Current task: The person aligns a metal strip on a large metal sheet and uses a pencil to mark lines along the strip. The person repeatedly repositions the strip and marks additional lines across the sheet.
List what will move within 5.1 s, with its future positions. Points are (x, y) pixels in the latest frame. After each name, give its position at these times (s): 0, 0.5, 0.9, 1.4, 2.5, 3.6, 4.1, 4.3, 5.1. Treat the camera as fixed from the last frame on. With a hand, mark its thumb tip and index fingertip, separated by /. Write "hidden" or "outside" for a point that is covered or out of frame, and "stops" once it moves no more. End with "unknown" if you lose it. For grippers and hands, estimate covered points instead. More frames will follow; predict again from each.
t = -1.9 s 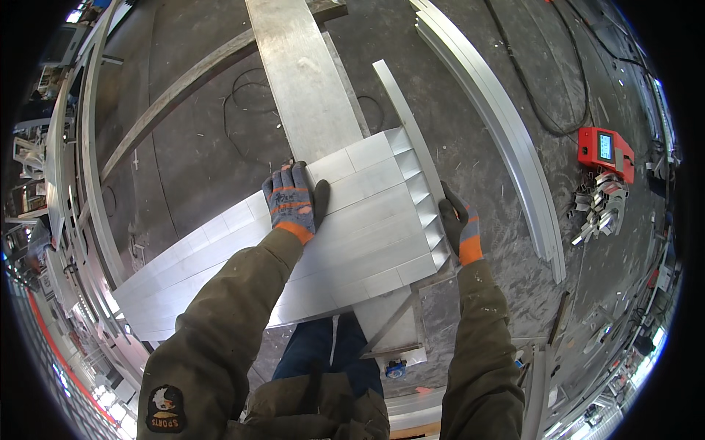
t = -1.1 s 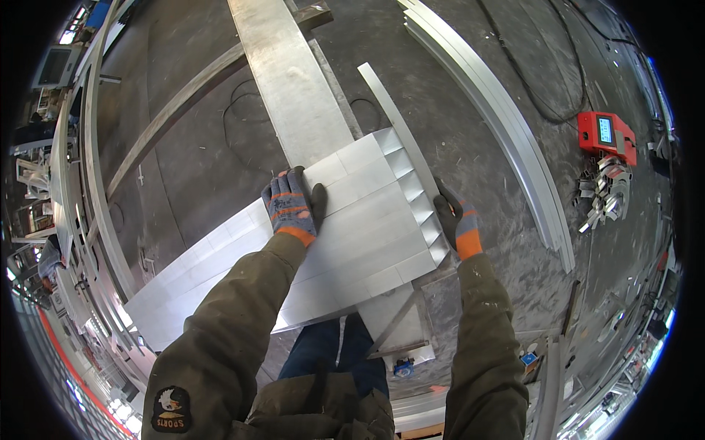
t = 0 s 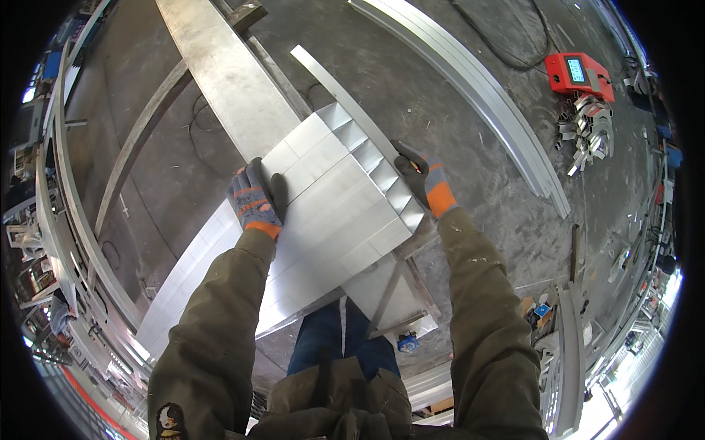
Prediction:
narrow aluminium strip: (370, 130) (368, 129) (369, 132) (371, 130) (298, 290) (199, 381) (181, 366) (174, 351) (167, 343)
left hand: (275, 176)/(256, 159) (340, 244)/(319, 203) (349, 248)/(330, 210) (350, 246)/(332, 208) (325, 327)/(303, 297) (205, 386)/(205, 380) (183, 369)/(183, 364) (176, 356)/(177, 349) (168, 349)/(170, 341)
right hand: (397, 159)/(393, 143) (394, 159)/(391, 143) (393, 156)/(390, 141) (395, 159)/(391, 144) (337, 342)/(339, 317) (165, 327)/(155, 319) (165, 327)/(155, 320) stops

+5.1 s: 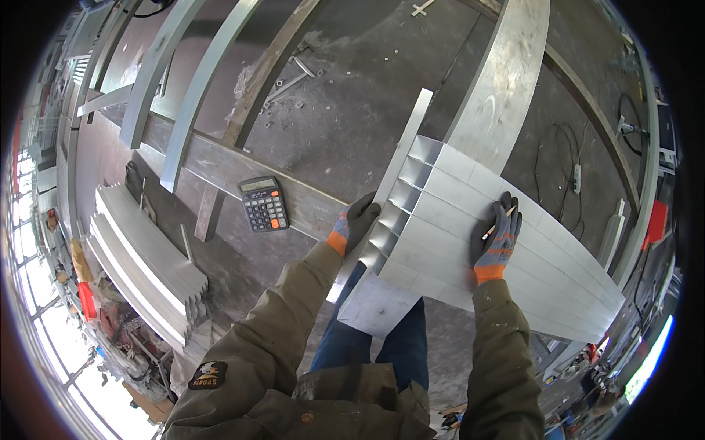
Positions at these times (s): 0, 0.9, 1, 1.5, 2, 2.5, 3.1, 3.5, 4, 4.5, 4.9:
narrow aluminium strip: (382, 195) (384, 192) (384, 191) (386, 192) (386, 193) (383, 193) (383, 190) (379, 190) (380, 190) (369, 186) (291, 173)
wooden pencil: (498, 223) (496, 222) (496, 221) (453, 203) (453, 204) (540, 205) (535, 210) (534, 210) (520, 210) (508, 211) (486, 186)
left hand: (378, 205)/(383, 195) (377, 206)/(381, 192) (378, 206)/(382, 193) (380, 207)/(384, 193) (380, 207)/(384, 193) (379, 205)/(383, 192) (377, 204)/(382, 192) (374, 204)/(378, 193) (375, 205)/(378, 195) (363, 201)/(366, 193) (296, 180)/(295, 176)
right hand: (487, 223)/(497, 202) (485, 223)/(494, 201) (484, 224)/(494, 201) (442, 208)/(451, 183) (443, 208)/(450, 184) (540, 201)/(541, 186) (536, 209)/(540, 192) (535, 210)/(540, 192) (512, 215)/(522, 195) (500, 211)/(512, 193) (477, 187)/(490, 173)

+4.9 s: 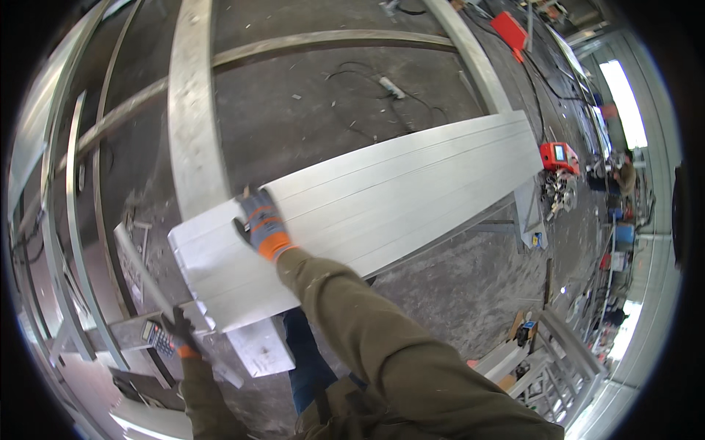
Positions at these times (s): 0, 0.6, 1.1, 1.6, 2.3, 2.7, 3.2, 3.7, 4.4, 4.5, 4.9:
narrow aluminium strip: (165, 308) (431, 153) (516, 220) (511, 242) (531, 177) (508, 139) (505, 141) (507, 141) (521, 134) (513, 135) (504, 134)
wooden pencil: (245, 207) (458, 251) hidden hidden hidden hidden hidden hidden (537, 169) (535, 168) (527, 168)
left hand: (170, 310)/(170, 307) (440, 174)/(433, 173) (495, 159)/(487, 142) (474, 138)/(461, 119) (471, 141)/(461, 120) (480, 139)/(475, 118) (482, 139)/(476, 118) (480, 140)/(473, 119) (479, 141)/(472, 120) (480, 139)/(473, 118) (508, 144)/(503, 121)
right hand: (237, 216)/(239, 196) (447, 244)/(451, 227) (511, 264)/(509, 263) (521, 282)/(520, 282) (539, 202)/(535, 198) (523, 167)/(518, 161) (520, 168)/(515, 162) (521, 166)/(516, 161) (530, 169)/(532, 162) (527, 174)/(530, 164) (521, 175)/(525, 163)

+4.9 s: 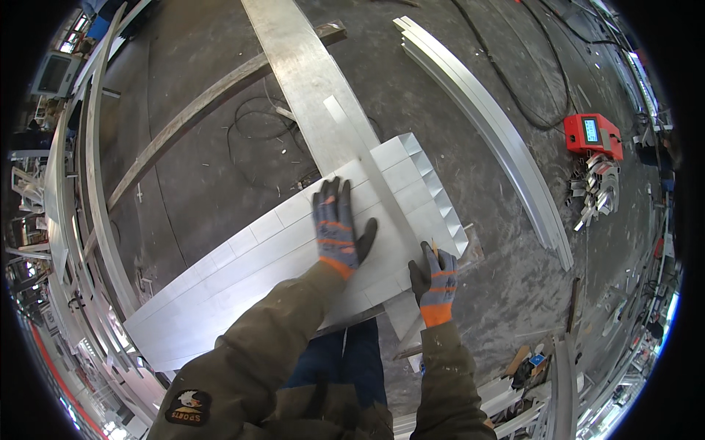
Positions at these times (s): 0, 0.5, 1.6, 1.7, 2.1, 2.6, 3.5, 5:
narrow aluminium strip: (381, 189) (372, 185) (376, 212) (376, 211) (384, 211) (380, 199) (387, 211) (316, 222)
wooden pencil: (434, 249) (430, 254) (442, 292) (442, 292) (478, 264) (399, 187) (443, 275) (451, 233)
blue tape measure: (430, 366) (430, 366) (430, 366) (430, 366) (430, 366) (430, 366) (430, 366) (462, 263)
left hand: (370, 221)/(344, 182) (391, 226)/(367, 186) (378, 225)/(360, 182) (380, 225)/(361, 183) (384, 226)/(365, 183) (391, 226)/(365, 185) (386, 220)/(364, 180) (430, 263)/(426, 255)
right hand: (416, 265)/(425, 244) (410, 272)/(421, 248) (419, 305)/(432, 286) (420, 305)/(434, 285) (463, 259)/(465, 238) (398, 188)/(395, 178) (440, 276)/(440, 264) (454, 265)/(450, 247)

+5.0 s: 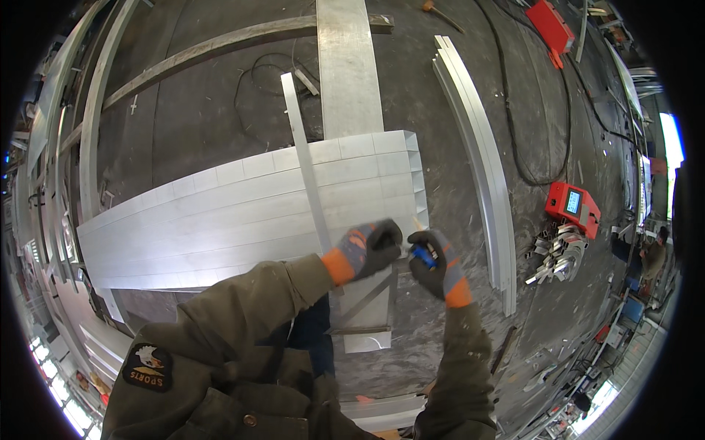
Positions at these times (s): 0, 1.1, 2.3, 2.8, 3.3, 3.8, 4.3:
wooden pencil: (421, 228) (431, 140) stops
blue tape measure: (424, 255) (432, 164) stops
left hand: (395, 247)/(393, 239) (366, 173)/(356, 168) stops
right hand: (415, 257)/(417, 239) (422, 159)/(427, 151) stops

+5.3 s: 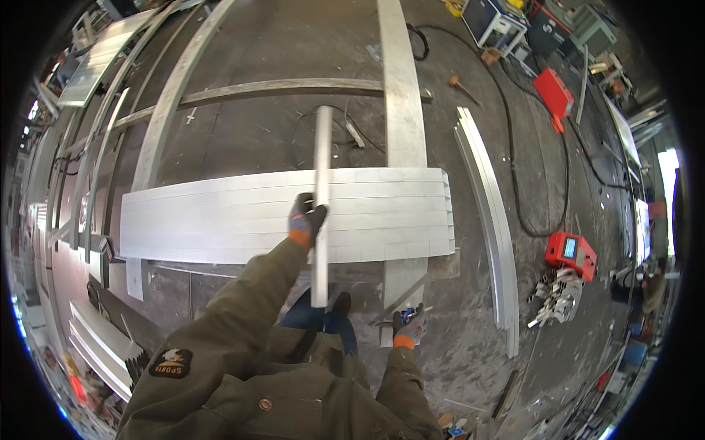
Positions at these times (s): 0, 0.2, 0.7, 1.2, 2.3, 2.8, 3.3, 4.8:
narrow aluminium strip: (322, 203) (221, 265) (159, 363) (132, 319) (134, 251) (137, 225) stops
wooden pencil: (420, 311) (379, 302) (277, 269) (187, 231) (192, 185) (158, 220) stops
blue tape measure: (407, 318) (406, 324) (371, 346) hidden hidden hidden hidden hidden
left hand: (325, 206)/(317, 197) (226, 272)/(221, 264) (163, 367)/(155, 360) (137, 327)/(138, 324) (134, 264)/(137, 263) (132, 226)/(139, 223) stops
right hand: (399, 312)/(418, 305) (409, 314)/(412, 307) (264, 289)/(264, 282) (183, 241)/(182, 231) (188, 197)/(189, 184) (158, 224)/(158, 211) (156, 223)/(155, 214) (153, 224)/(151, 214)

